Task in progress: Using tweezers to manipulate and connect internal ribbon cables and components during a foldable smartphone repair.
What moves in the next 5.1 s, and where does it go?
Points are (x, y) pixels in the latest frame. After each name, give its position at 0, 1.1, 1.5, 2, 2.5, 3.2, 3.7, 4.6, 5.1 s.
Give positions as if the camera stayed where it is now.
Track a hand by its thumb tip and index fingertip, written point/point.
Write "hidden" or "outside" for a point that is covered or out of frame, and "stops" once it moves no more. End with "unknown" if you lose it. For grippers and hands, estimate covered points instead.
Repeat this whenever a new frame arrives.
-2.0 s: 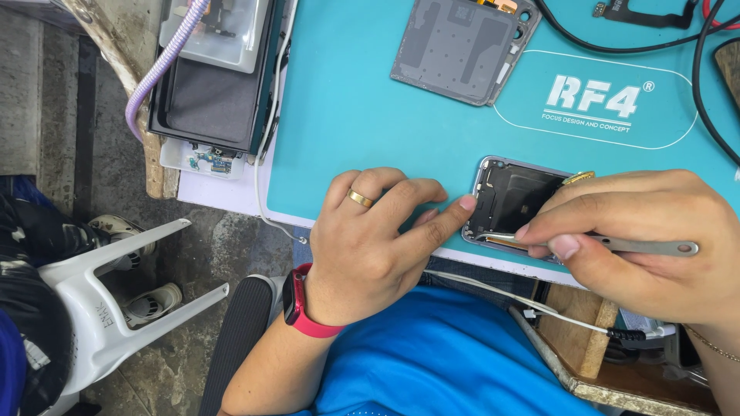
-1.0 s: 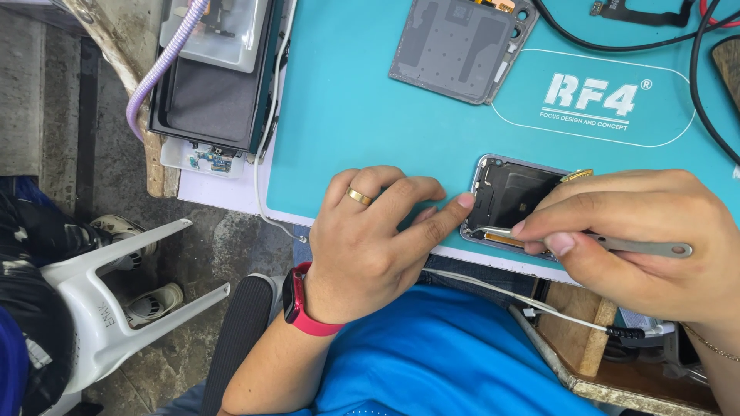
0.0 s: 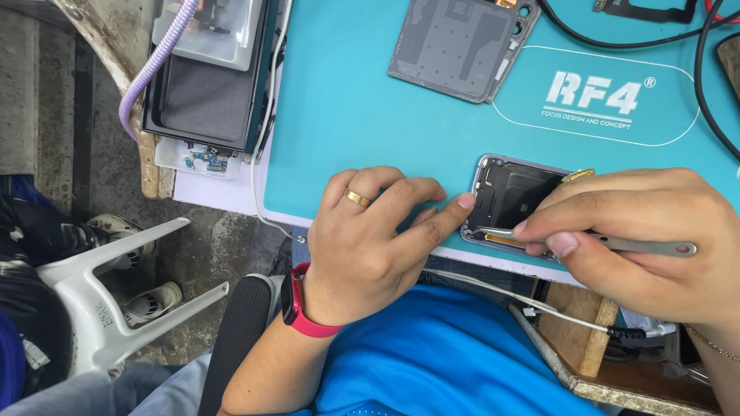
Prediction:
metal tweezers: (597, 242) (599, 242) (600, 241) (605, 237) (602, 239) (624, 220) (633, 261) (681, 276) (674, 281)
left hand: (432, 207)/(474, 194) (430, 207)/(475, 196) (430, 207)/(475, 196) (430, 210)/(473, 196) (430, 206)/(475, 194) (430, 218)/(466, 192) (432, 234)/(446, 257) (483, 221)/(495, 192) (491, 241)/(490, 196)
right hand: (551, 230)/(519, 237) (553, 228)/(522, 239) (552, 229)/(522, 238) (558, 223)/(527, 234) (553, 227)/(524, 236) (586, 208)/(548, 215) (649, 265)/(578, 228) (649, 268)/(604, 264) (635, 274)/(591, 271)

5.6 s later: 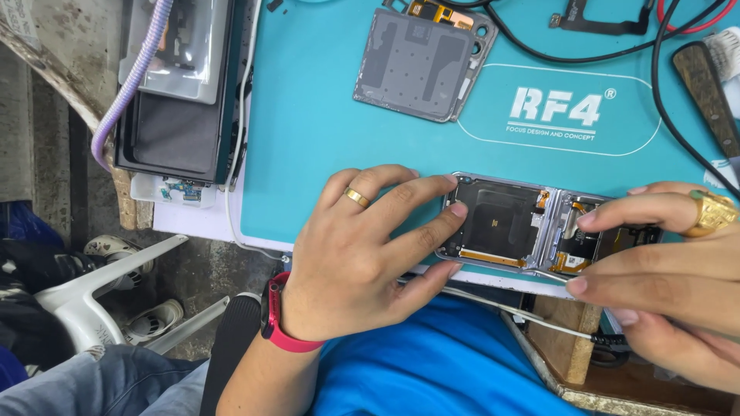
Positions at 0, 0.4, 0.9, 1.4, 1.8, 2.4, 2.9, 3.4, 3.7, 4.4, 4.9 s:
metal tweezers: (647, 304) (655, 303) (661, 287) (646, 301) (651, 301) (642, 299) (635, 309) (640, 302) (650, 293) (643, 283) (644, 280)
right hand: (629, 301)/(577, 292) (621, 289)/(580, 291) (635, 282)/(587, 274) (612, 292)/(567, 287) (622, 291)/(579, 288) (612, 292)/(569, 288) (602, 299)/(559, 292) (610, 294)/(564, 288) (616, 286)/(572, 284) (605, 277)/(567, 270) (614, 272)/(573, 271)

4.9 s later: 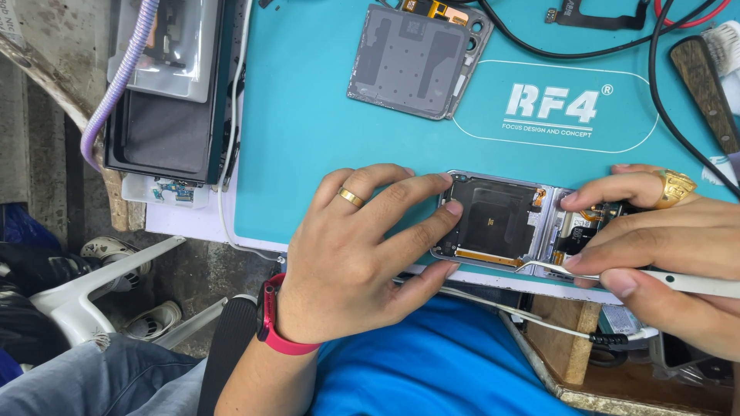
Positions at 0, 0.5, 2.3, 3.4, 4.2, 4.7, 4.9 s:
metal tweezers: (643, 278) (638, 281) hidden (552, 237) (551, 238) (548, 238) (599, 220)
opened foldable smartphone: (545, 226) (545, 226) (546, 231) (521, 195) stops
left hand: (459, 255)/(455, 211) (459, 255)/(454, 210) (495, 270)/(528, 186) (395, 186)/(429, 146) (393, 185)/(425, 145) (393, 187)/(429, 148) (441, 229)/(465, 198)

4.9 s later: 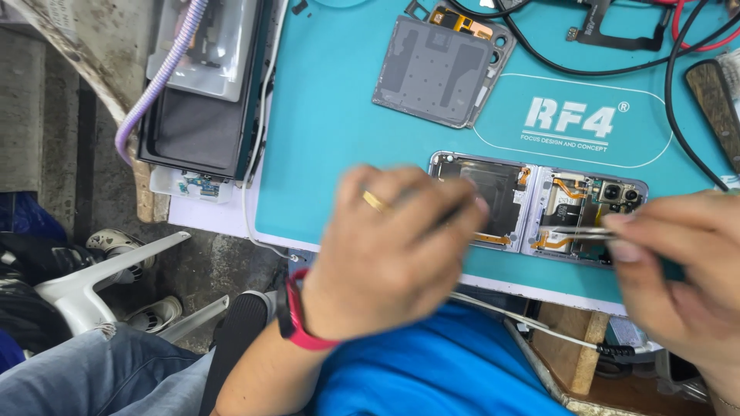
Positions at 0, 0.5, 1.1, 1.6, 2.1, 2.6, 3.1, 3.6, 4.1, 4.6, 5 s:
metal tweezers: (607, 233) (621, 210) (617, 209) (622, 211) (563, 246) (557, 252) (564, 254) (546, 261) (576, 260) (557, 255) (553, 254)
left hand: (456, 235)/(480, 207) (474, 246)/(486, 259) (504, 251)/(502, 265) (479, 234)/(482, 258) (434, 404)/(431, 403) (411, 179)/(414, 167) stops
right hand: (618, 242)/(611, 219) (634, 219)/(638, 192) (628, 215)/(625, 195) (630, 219)/(629, 197) (583, 252)/(575, 235) (577, 261)/(567, 240) (588, 272)/(570, 238) (573, 294)/(559, 251) (590, 269)/(579, 247) (576, 271)/(566, 242) (578, 268)/(564, 242)

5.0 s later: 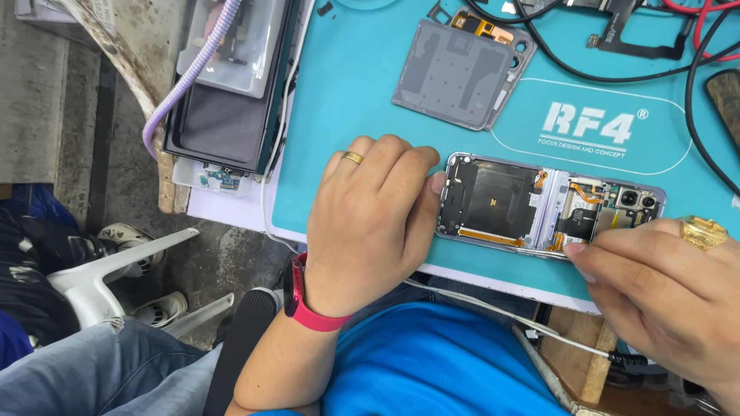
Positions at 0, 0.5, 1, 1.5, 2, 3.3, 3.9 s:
metal tweezers: (564, 254) (558, 308) (540, 251) (530, 248) (530, 247) (534, 249) (557, 313)
left hand: (432, 173)/(430, 166) (485, 290)/(499, 295) (437, 351)/(449, 350) (399, 188)/(407, 172) (401, 186)/(412, 172) (409, 187)/(415, 171) (486, 309)/(482, 321)
right hand: (589, 269)/(576, 242) (575, 321)/(566, 292) (566, 262)/(553, 244) (557, 261)/(540, 241) (560, 259)/(542, 241) (563, 256)/(546, 240) (582, 309)/(577, 292)

